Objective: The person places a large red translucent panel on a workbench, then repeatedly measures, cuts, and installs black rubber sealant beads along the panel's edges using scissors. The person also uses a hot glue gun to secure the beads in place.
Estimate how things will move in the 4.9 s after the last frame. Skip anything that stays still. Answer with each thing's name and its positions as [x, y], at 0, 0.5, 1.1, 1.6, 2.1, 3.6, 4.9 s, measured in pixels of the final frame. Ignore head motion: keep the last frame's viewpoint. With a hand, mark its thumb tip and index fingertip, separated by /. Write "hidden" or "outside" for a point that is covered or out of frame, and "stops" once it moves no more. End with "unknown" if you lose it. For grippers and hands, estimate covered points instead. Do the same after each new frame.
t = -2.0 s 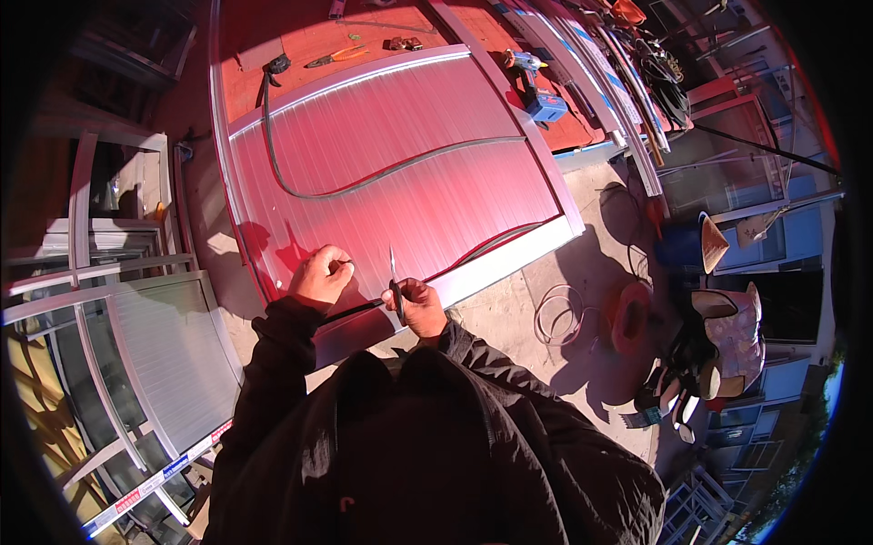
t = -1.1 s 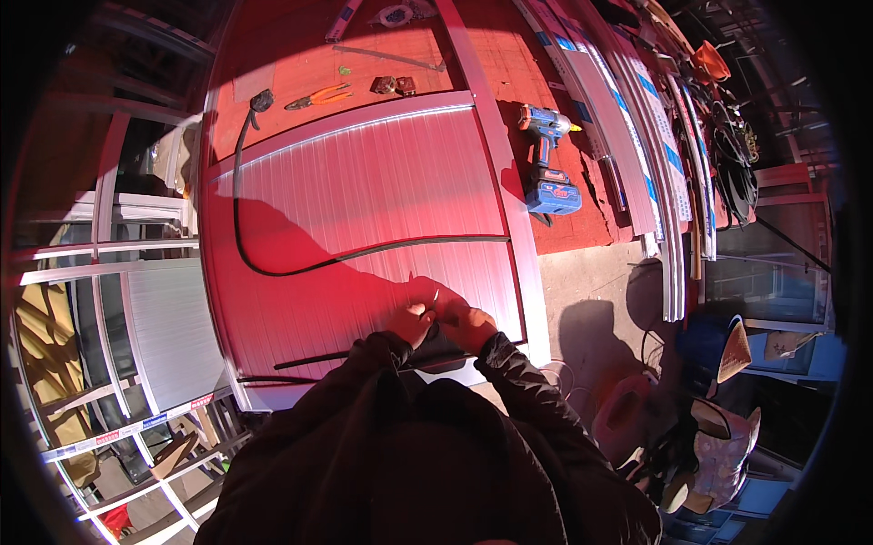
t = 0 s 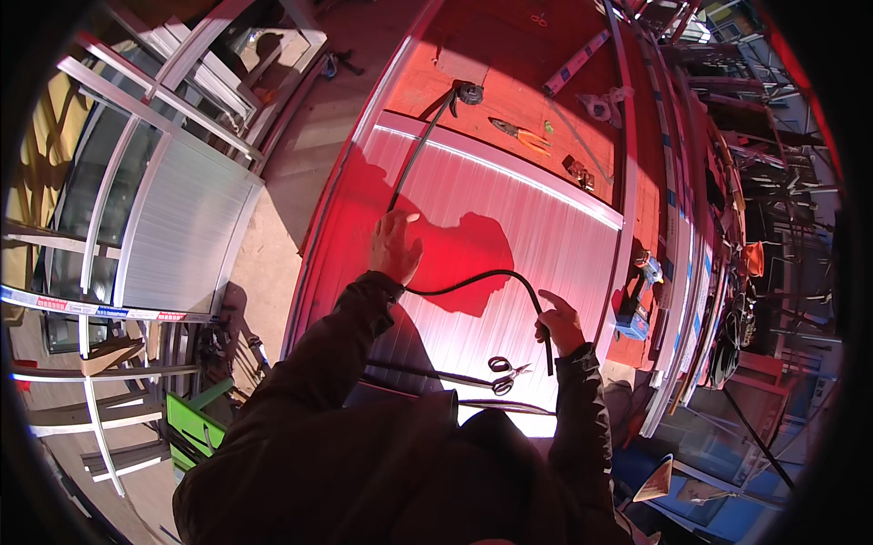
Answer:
long black rubber bead: [436, 292] [507, 239] [555, 219] [549, 221] [548, 218] [542, 224] [571, 241]
left hand: [416, 238]/[414, 215] [371, 206]/[367, 180] [385, 183]/[378, 156] [385, 183]/[381, 158] [389, 183]/[383, 158] [364, 180]/[360, 154] [605, 259]/[598, 253]
right hand: [543, 313]/[535, 305] [746, 311]/[742, 294] [435, 143]/[435, 138] [420, 153]/[420, 145] [389, 136]/[400, 134] [552, 234]/[560, 231] [630, 270]/[636, 261]

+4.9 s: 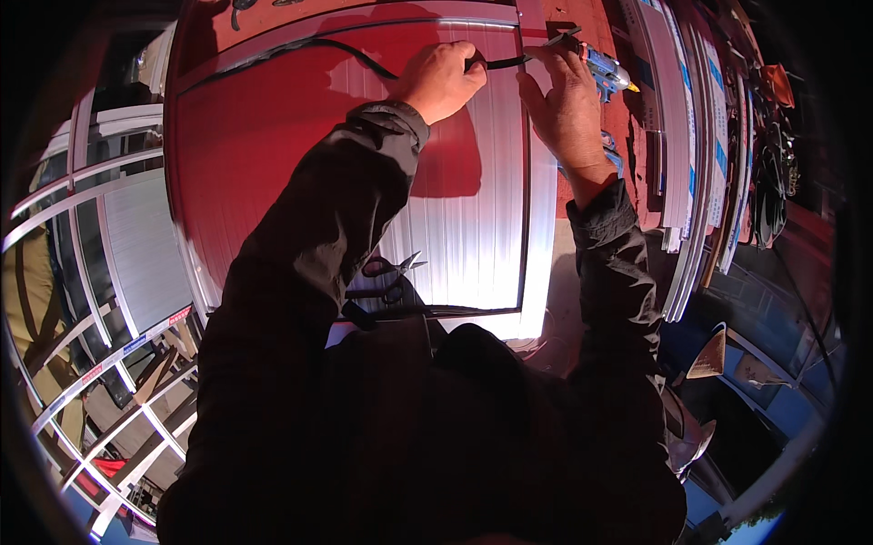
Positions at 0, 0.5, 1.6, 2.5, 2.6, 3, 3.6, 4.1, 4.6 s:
black-handled scissors: [391, 275] [391, 275] [430, 186] [463, 192] [464, 191] [473, 193] [572, 207] [582, 209] hidden
long black rubber bead: [382, 72] [319, 84] [322, 132] [325, 131] [325, 131] [324, 126] [337, 130] [334, 136] [346, 110]
short black rubber bead: hidden hidden hidden hidden hidden hidden [523, 96] [523, 96] [524, 172]
left hand: [478, 71]/[471, 67] [403, 94]/[404, 103] [429, 121]/[430, 121] [450, 133]/[450, 137] [450, 132]/[451, 137] [461, 140]/[457, 149] [409, 137]/[413, 123] [273, 105]/[273, 87] [293, 97]/[288, 89]
right hand: [526, 72]/[532, 55] [427, 267]/[421, 254] [419, 195]/[418, 194] [457, 201]/[453, 199] [458, 199]/[455, 197] [466, 198]/[466, 202] [565, 220]/[578, 220] [527, 173]/[516, 156] [492, 134]/[496, 126]

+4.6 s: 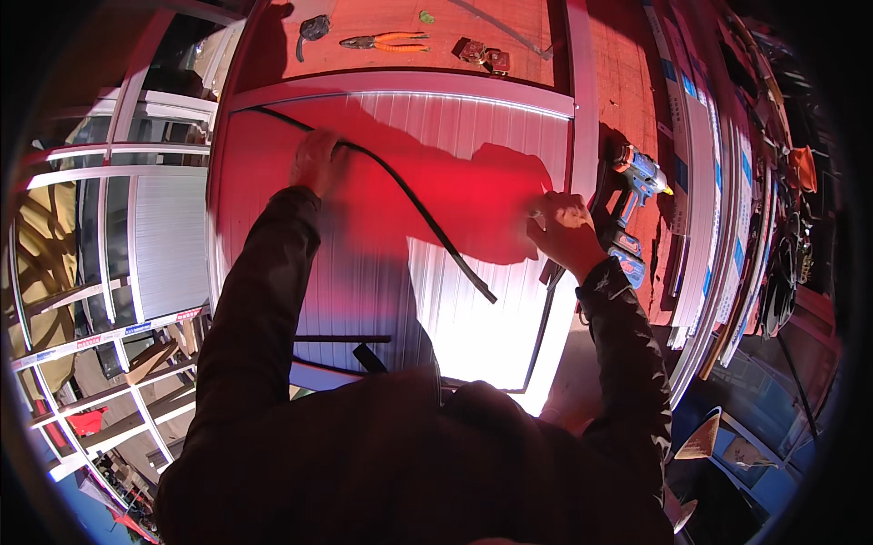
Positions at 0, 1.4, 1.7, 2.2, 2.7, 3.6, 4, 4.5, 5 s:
long black rubber bead: [391, 172] [419, 118] [424, 128] [432, 109] [424, 111] [386, 95] [387, 97] [449, 100] [402, 96]
left hand: [342, 148]/[338, 139] [532, 142]/[528, 136] [525, 126]/[524, 124] [555, 122]/[549, 111] [536, 119]/[527, 90] [383, 97]/[373, 82] [457, 101]/[443, 87] [453, 101]/[442, 85] [396, 101]/[387, 90]
right hand: [527, 224]/[532, 215] [550, 183]/[567, 156] [530, 180]/[560, 162] [529, 181]/[559, 161] [532, 182]/[558, 162] [535, 153]/[549, 131] [515, 113]/[527, 111] [546, 120]/[560, 115] [575, 122]/[574, 114]

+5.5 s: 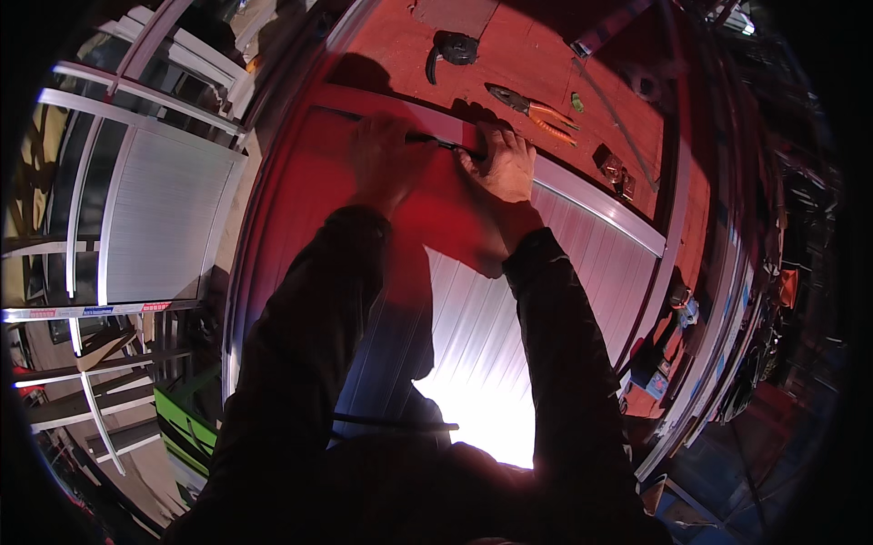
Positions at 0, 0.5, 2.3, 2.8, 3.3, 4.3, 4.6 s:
short black rubber bead: hidden hidden [500, 249] [316, 249] [303, 212] [316, 216] [310, 218]
left hand: [426, 144]/[415, 132] [366, 122]/[354, 113] [270, 211]/[273, 197] [277, 237]/[280, 218] [277, 239]/[278, 221] [275, 244]/[274, 226] [275, 246]/[275, 227]
right hand: [460, 156]/[485, 125] [468, 154]/[487, 125] [509, 257]/[502, 239] [319, 262]/[331, 230] [314, 224]/[309, 196] [320, 144]/[333, 127] [322, 139]/[332, 126]

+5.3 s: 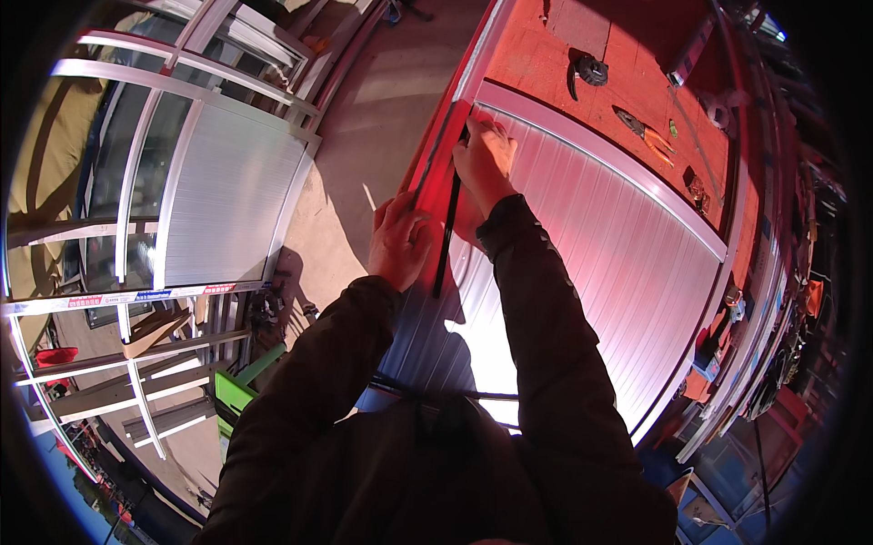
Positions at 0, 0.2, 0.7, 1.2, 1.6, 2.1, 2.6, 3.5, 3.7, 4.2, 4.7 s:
black-handled scissors: [690, 404] [690, 404] [690, 404] [690, 404] [680, 379] [680, 401] [543, 285] [519, 252] [565, 251] [577, 244] [566, 253]
short black rubber bead: [452, 211] [453, 205] [446, 204] [448, 194] [439, 193] [469, 191] [462, 182] [435, 192] [443, 210] [453, 213] [449, 219]
left hand: [425, 230]/[426, 217] [418, 218]/[423, 206] [399, 224]/[406, 211] [407, 249]/[434, 239] [418, 252]/[438, 246] [495, 226]/[496, 212] [484, 216]/[488, 206] [447, 230]/[455, 222] [434, 275]/[437, 264] [461, 276]/[454, 256] [405, 285]/[384, 254]
right hand: [464, 143]/[466, 131] [466, 176]/[460, 156] [433, 268]/[430, 258] [478, 278]/[477, 269] [674, 383]/[681, 378] [673, 398]/[664, 406] [518, 269]/[535, 232] [520, 249]/[530, 245] [562, 248]/[575, 241] [576, 241]/[593, 238] [471, 270]/[462, 253]

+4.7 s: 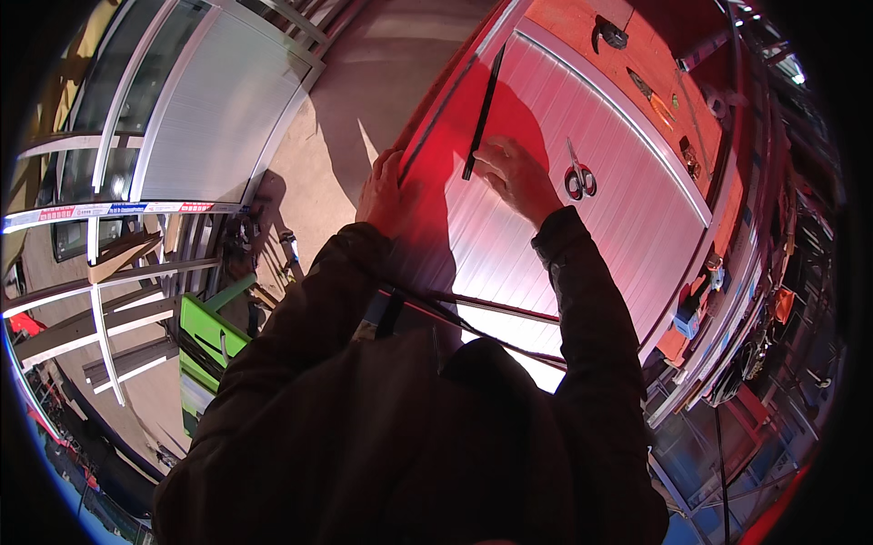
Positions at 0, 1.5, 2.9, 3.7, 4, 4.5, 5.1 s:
short black rubber bead: [484, 112] [470, 129] stops
straight black rubber bead: [498, 307] [492, 298] [393, 316] [468, 271] [457, 273] [515, 254] [515, 254]
wavy black rubber bead: [471, 328] [471, 328] [471, 328] [463, 325] [458, 324] [415, 285] [392, 284]
left hand: [417, 183]/[401, 150] [377, 288]/[376, 269] [306, 350]/[306, 338] [383, 279]/[393, 261] [374, 295]/[376, 285] [385, 243]/[360, 199] [392, 240]/[370, 205]
right hand: [487, 175]/[482, 156] [478, 297]/[485, 289] [485, 271]/[491, 245] [475, 229]/[478, 197] [460, 226]/[458, 198] [401, 278]/[403, 267] [394, 279]/[390, 273]

